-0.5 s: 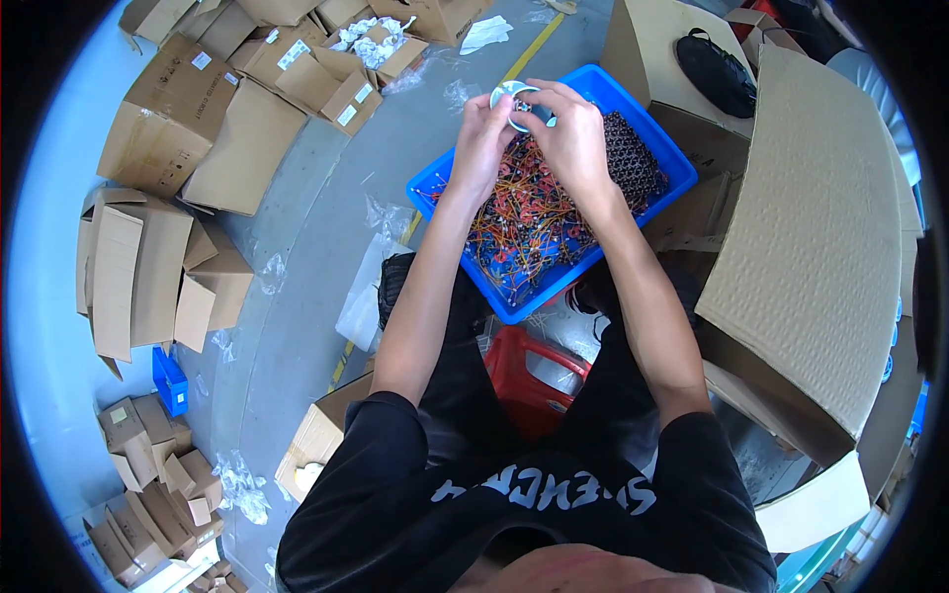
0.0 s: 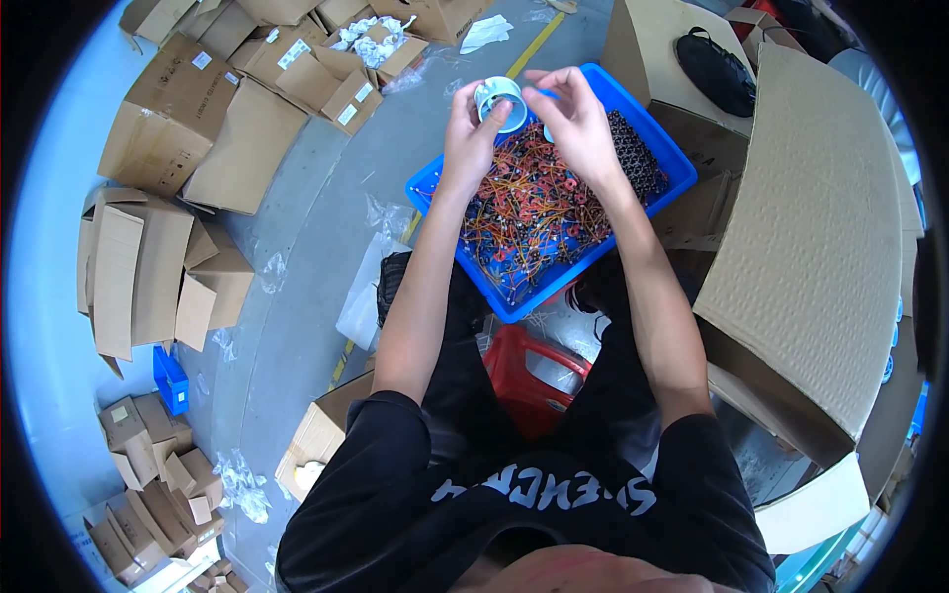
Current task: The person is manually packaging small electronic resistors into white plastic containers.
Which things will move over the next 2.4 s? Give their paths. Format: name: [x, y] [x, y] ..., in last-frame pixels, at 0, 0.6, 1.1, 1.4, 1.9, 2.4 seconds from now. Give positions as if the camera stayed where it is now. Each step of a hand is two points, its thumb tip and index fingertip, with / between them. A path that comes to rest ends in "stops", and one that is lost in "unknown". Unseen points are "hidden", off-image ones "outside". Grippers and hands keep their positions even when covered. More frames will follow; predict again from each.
round white plastic container: [501, 104] [518, 114] [538, 106] [528, 117] [544, 141] [572, 182]
left hand: [509, 102]/[492, 85] [524, 117]/[511, 93] [524, 101]/[522, 85] [498, 95]/[513, 100] [530, 120]/[531, 116] [515, 176]/[510, 162]
right hand: [526, 98]/[534, 78] [520, 102]/[528, 98] [549, 81]/[534, 83] [541, 87]/[521, 92] [532, 119]/[547, 124] [559, 139]/[573, 132]

